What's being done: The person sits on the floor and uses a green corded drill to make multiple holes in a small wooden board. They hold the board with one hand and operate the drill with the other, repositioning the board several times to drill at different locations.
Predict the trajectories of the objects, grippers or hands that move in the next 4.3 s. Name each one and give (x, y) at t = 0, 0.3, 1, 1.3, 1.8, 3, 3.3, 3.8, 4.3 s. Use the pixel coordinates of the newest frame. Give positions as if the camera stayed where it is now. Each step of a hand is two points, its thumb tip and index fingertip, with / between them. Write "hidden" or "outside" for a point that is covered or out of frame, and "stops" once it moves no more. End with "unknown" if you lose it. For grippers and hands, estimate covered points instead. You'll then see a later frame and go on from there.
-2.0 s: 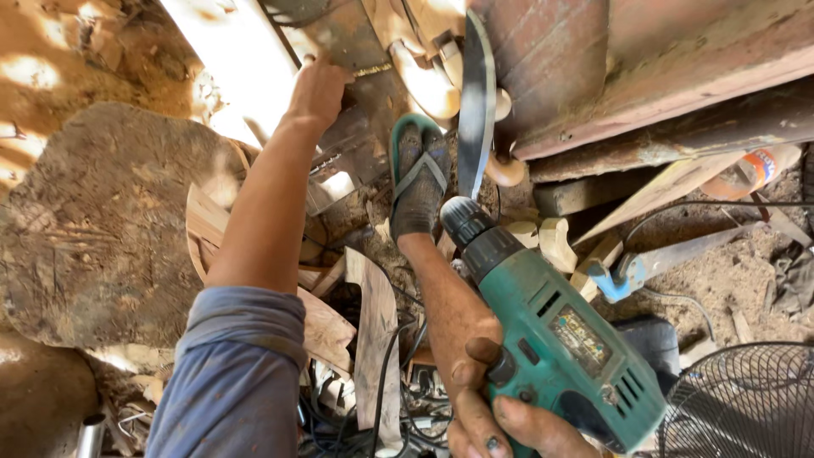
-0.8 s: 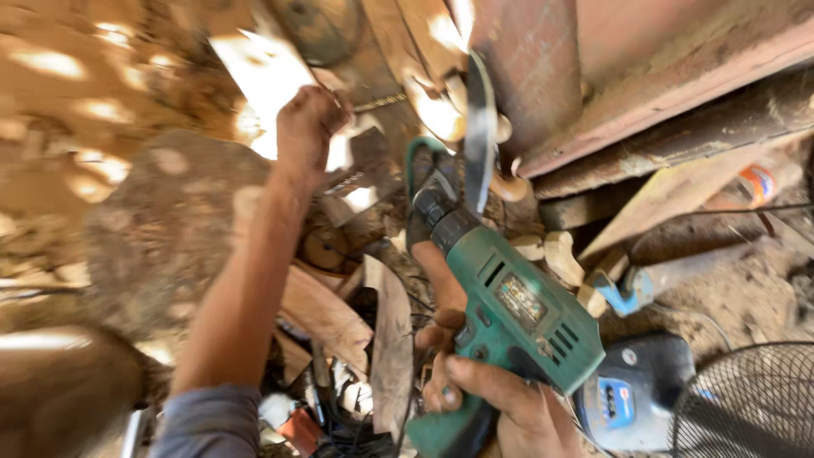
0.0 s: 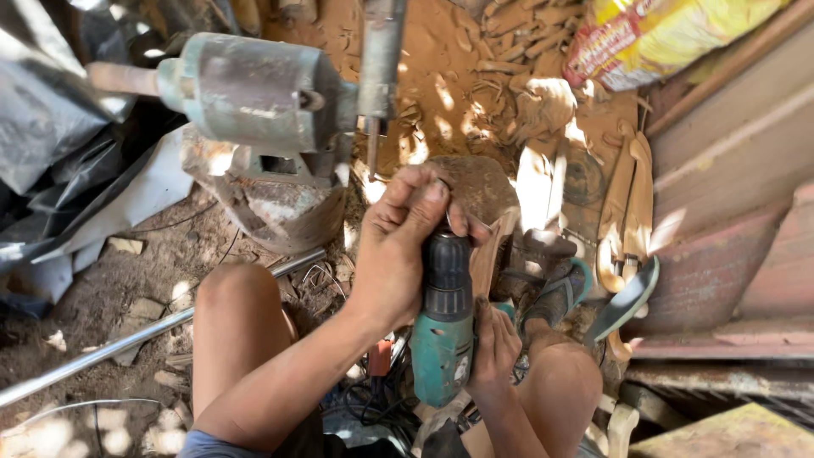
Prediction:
green corded drill: (443, 337) (424, 330) (423, 340) (424, 337) (424, 339) (424, 334) (425, 330) (412, 307) (376, 356)
thin small drill bit: (446, 221) (406, 224) hidden hidden hidden hidden (436, 206) hidden hidden
left hand: (438, 191)/(449, 182) (396, 192)/(409, 194) (399, 206)/(417, 204) (413, 206)/(426, 213) (412, 209)/(424, 219) (423, 211)/(429, 225) (460, 246)/(443, 210) (418, 256)/(414, 248) (437, 312)/(437, 299)
right hand: (456, 323)/(488, 297) (438, 310)/(463, 281) (420, 332)/(447, 302) (423, 326)/(449, 301) (422, 327)/(449, 303) (426, 325)/(454, 302) (433, 314)/(455, 296) (428, 298)/(433, 272) (407, 290)/(393, 278)

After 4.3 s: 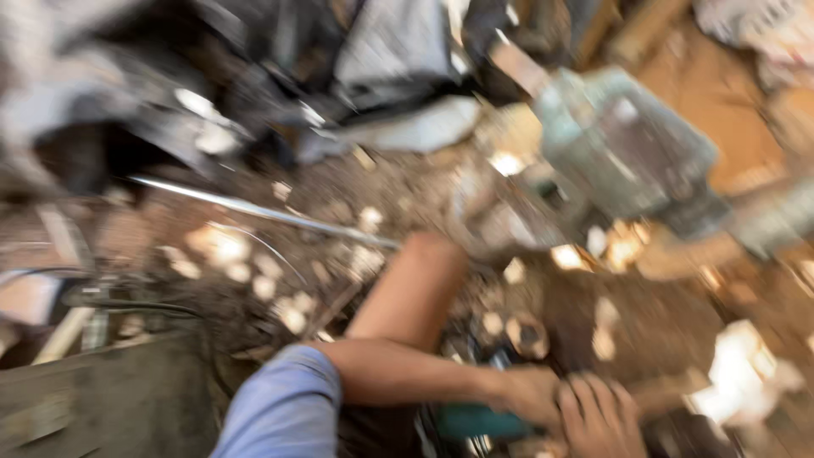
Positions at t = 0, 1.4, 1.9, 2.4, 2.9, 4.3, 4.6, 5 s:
green corded drill: (481, 417) (664, 442) outside outside outside outside (616, 421) (633, 407)
small shaped wooden board: (655, 397) (655, 397) (602, 404) (608, 376) (616, 340) (563, 322) (550, 324) (557, 326)
left hand: (572, 442)/(571, 423) (714, 385)/(702, 400) (559, 416)/(559, 383) (572, 386)/(567, 377) (590, 388)/(587, 375) (537, 339)/(536, 341) (535, 330)/(530, 335) (542, 326)/(539, 328)
right hand: (567, 398)/(567, 378) outside/(654, 433) outside outside outside outside (595, 439)/(604, 417) (609, 427)/(615, 411)

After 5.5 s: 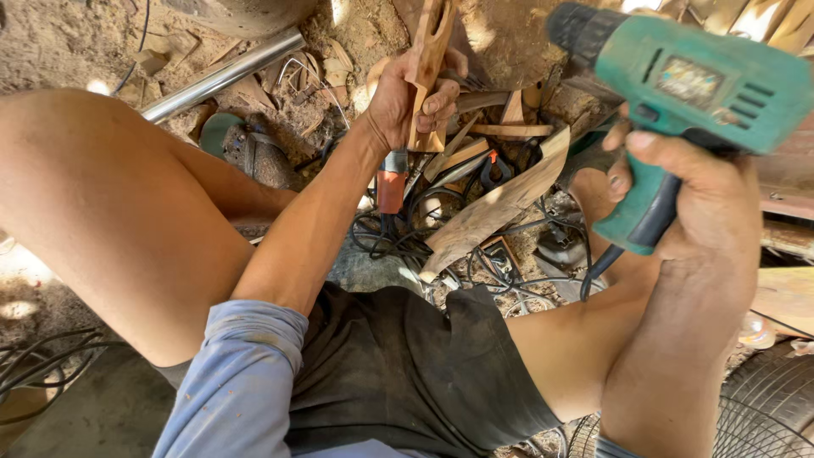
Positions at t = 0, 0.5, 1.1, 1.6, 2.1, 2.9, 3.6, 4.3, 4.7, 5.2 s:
green corded drill: (687, 89) (610, 115) (578, 106) (578, 106) (581, 102) (582, 104) (593, 101) (661, 78) (644, 93) (578, 103)
small shaped wooden board: (432, 38) (448, 40) (465, 64) (466, 67) (466, 68) (467, 68) (461, 70) (446, 53) (458, 60) (463, 65)
left hand: (429, 36)/(457, 72) (453, 49)/(440, 35) (459, 49)/(453, 74) (456, 55)/(451, 76) (453, 57)/(451, 80) (460, 63)/(456, 81) (448, 44)/(453, 78) (463, 18)/(488, 62) (460, 42)/(454, 61) (450, 41)/(454, 73)
right hand: (629, 138)/(637, 103) (576, 163)/(585, 126) (553, 153)/(556, 125) (549, 150)/(555, 126) (553, 148)/(556, 124) (553, 151)/(560, 122) (565, 151)/(576, 117) (616, 125)/(631, 86) (601, 141)/(610, 110) (550, 149)/(558, 121)

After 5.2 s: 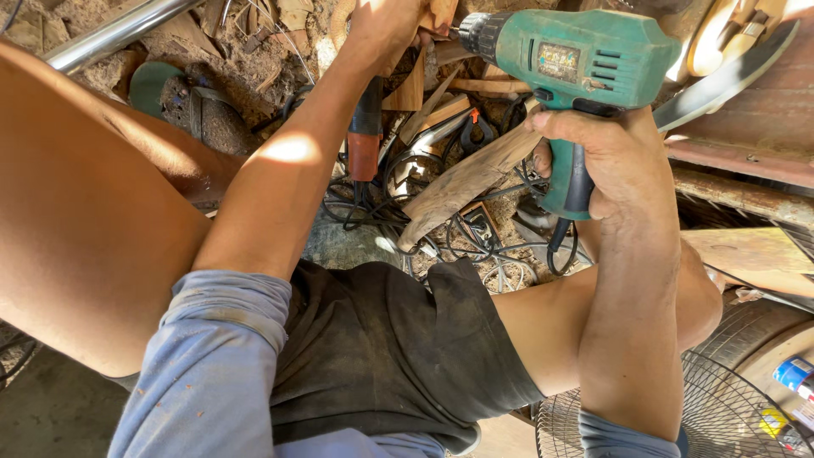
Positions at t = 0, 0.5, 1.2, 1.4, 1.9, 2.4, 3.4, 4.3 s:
green corded drill: (575, 64) (572, 58) (564, 45) (559, 34) (557, 29) (573, 22) (576, 16) (565, 18)
thin small drill bit: (453, 28) (447, 25) (436, 26) (433, 23) (430, 22) (431, 21) (433, 18) hidden
left hand: outside/(429, 25) outside/(425, 24) outside stops
right hand: (543, 117)/(550, 84) (539, 114)/(543, 83) (531, 103)/(538, 69) (532, 92)/(540, 69) (529, 93)/(534, 62) (548, 89)/(550, 38) (549, 86)/(552, 33) (538, 81)/(546, 44)

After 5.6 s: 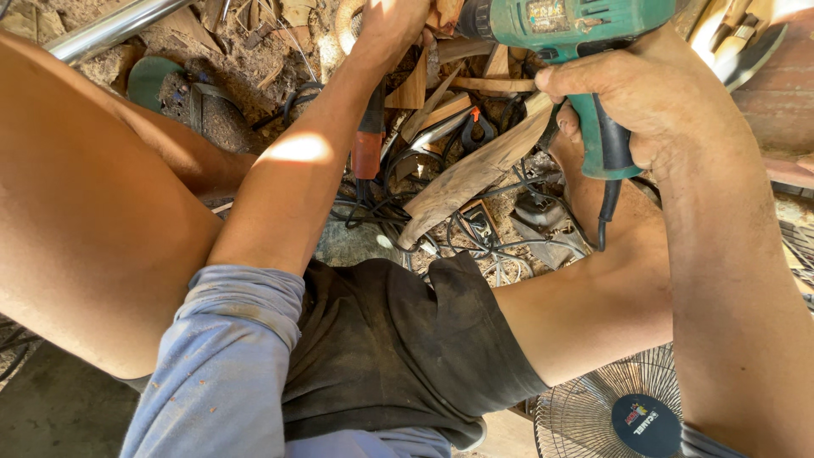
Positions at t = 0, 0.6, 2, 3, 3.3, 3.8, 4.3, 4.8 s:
green corded drill: (566, 22) (563, 18) (557, 17) (557, 21) (546, 26) (655, 3) outside outside
small shaped wooden board: (445, 14) (444, 11) (446, 9) outside outside outside outside outside
left hand: outside/(424, 11) outside/(425, 10) outside/(426, 2) outside outside outside outside/(474, 5) outside
right hand: (542, 78)/(549, 55) (541, 75)/(549, 52) (532, 77)/(537, 50) (534, 87)/(538, 52) (521, 87)/(531, 59) (607, 73)/(614, 27) (771, 19)/outside (766, 42)/(773, 1)

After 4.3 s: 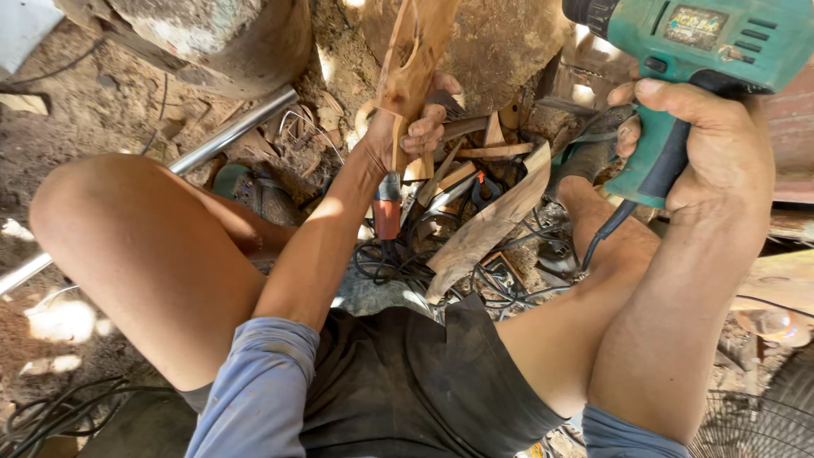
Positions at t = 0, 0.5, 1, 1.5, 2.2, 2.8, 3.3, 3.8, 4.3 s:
green corded drill: (700, 33) (702, 48) (588, 83) (582, 88) (528, 85) (527, 88) (526, 86) (520, 78) (511, 72)
small shaped wooden board: (417, 48) (454, 58) (425, 79) (423, 86) (425, 93) (428, 98) (428, 99) (436, 92) (438, 95)
thin small drill bit: hidden hidden hidden (470, 71) (433, 85) (429, 90) (429, 89) hidden hidden
left hand: (425, 77)/(448, 96) (448, 76)/(442, 48) (428, 91)/(418, 87) (434, 76)/(433, 88) (428, 72)/(425, 75) (429, 70)/(428, 77) (427, 71)/(427, 80) (416, 73)/(420, 74) (408, 61)/(421, 75)
right hand: (642, 82)/(651, 49) (646, 97)/(651, 68) (561, 134)/(562, 119) (556, 134)/(555, 116) (510, 132)/(512, 118) (507, 133)/(508, 122) (505, 132)/(508, 122) (504, 126)/(510, 111) (496, 120)/(503, 109)

